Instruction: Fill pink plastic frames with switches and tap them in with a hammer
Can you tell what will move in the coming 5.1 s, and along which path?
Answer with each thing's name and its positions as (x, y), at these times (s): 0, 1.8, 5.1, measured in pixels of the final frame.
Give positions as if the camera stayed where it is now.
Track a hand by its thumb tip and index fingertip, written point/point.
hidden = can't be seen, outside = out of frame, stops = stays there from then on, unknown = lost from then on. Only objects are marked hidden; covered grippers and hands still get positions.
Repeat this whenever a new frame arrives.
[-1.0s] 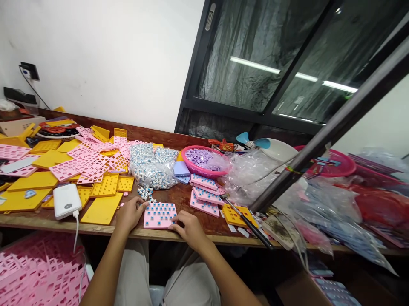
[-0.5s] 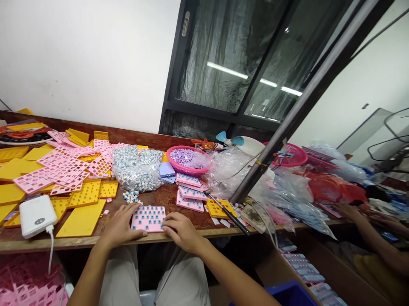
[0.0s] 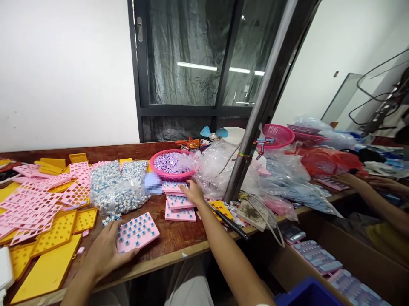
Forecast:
pink frame filled with blue switches: (137, 232) (183, 189) (231, 239)
stack of pink frames with blue switches: (178, 200) (183, 210) (240, 269)
right hand: (182, 185)/(186, 181) (186, 182)/(183, 183) (224, 230)/(222, 229)

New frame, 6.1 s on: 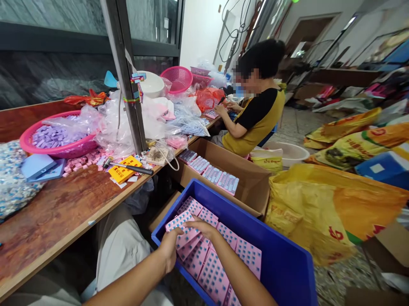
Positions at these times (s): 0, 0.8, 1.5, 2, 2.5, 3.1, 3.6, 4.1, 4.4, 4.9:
pink frame filled with blue switches: (182, 226) (162, 243) (133, 255) hidden hidden hidden hidden hidden hidden hidden
stack of pink frames with blue switches: (187, 239) (166, 258) (136, 264) hidden hidden hidden hidden hidden hidden hidden
left hand: (182, 232)/(182, 227) (134, 230)/(134, 218) (53, 244)/(56, 229) outside outside unknown
right hand: (184, 227)/(184, 221) (192, 225)/(183, 227) unknown

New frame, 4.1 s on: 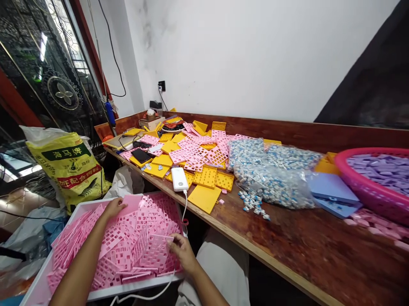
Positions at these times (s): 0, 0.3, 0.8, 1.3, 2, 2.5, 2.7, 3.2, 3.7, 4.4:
pink plastic base tray: hidden (116, 208) (117, 234) (161, 218) (343, 269) (334, 268) (334, 266) (336, 270) (335, 269) (329, 265)
pink grid plate with square holes: (162, 241) (152, 248) (157, 227) (205, 239) (390, 298) (360, 289) (351, 290) (337, 267) (336, 265) (329, 261)
right hand: (169, 240)/(168, 242) (160, 236)/(161, 239) (167, 223)/(167, 223) (229, 235)/(226, 223) outside outside/(376, 260) outside/(350, 262) outside/(325, 236) outside/(336, 239) outside/(326, 236)

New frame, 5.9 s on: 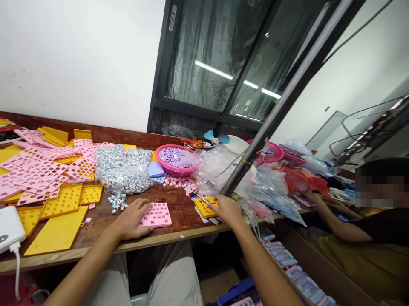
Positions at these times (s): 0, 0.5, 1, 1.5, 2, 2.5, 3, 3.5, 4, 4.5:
small hammer with black handle: (216, 209) (203, 211) (192, 211) (196, 212) (196, 224) (199, 228) (189, 236) (199, 238) (195, 244) (197, 242)
left hand: (151, 228)/(153, 207) (157, 222)/(157, 207) (158, 221)/(156, 207) (158, 221)/(156, 207) (158, 219)/(156, 206) (156, 213)/(155, 206) (153, 215)/(154, 209) (163, 208)/(168, 202) (161, 208)/(164, 203) (161, 207)/(160, 203)
right hand: (206, 206)/(210, 202) (211, 217)/(210, 225) (201, 224)/(201, 224) (206, 228)/(203, 227) (211, 239)/(204, 234) (214, 245)/(210, 242) (208, 250)/(203, 247) (214, 253)/(210, 256) (212, 258)/(209, 259) (207, 255)/(204, 258)

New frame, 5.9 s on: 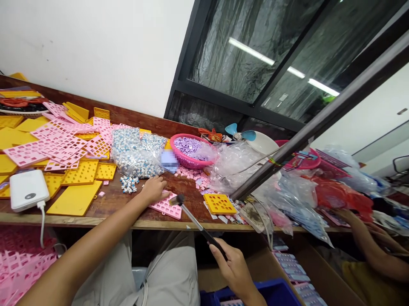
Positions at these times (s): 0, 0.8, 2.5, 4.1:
small hammer with black handle: (203, 230) (197, 206) hidden hidden
pink plastic base tray: (166, 206) (167, 206) (189, 181) (189, 181)
pink grid plate with square holes: (166, 204) (167, 204) (189, 179) (189, 179)
left hand: (171, 192)/(165, 188) (166, 186)/(167, 188) outside outside
right hand: (210, 246)/(204, 243) (204, 221)/(203, 220) unknown

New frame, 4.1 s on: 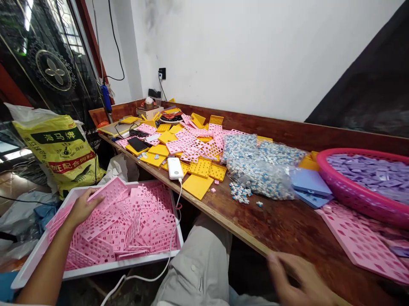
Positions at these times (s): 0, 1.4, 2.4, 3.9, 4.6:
pink plastic base tray: (107, 194) (261, 217) (335, 269) (318, 251) (308, 245)
pink grid plate with square holes: hidden hidden (337, 266) (319, 247) (309, 242)
left hand: (104, 196)/(100, 195) (290, 257)/(248, 205) (305, 271)/(329, 234) (297, 255)/(310, 224) (298, 257)/(307, 225)

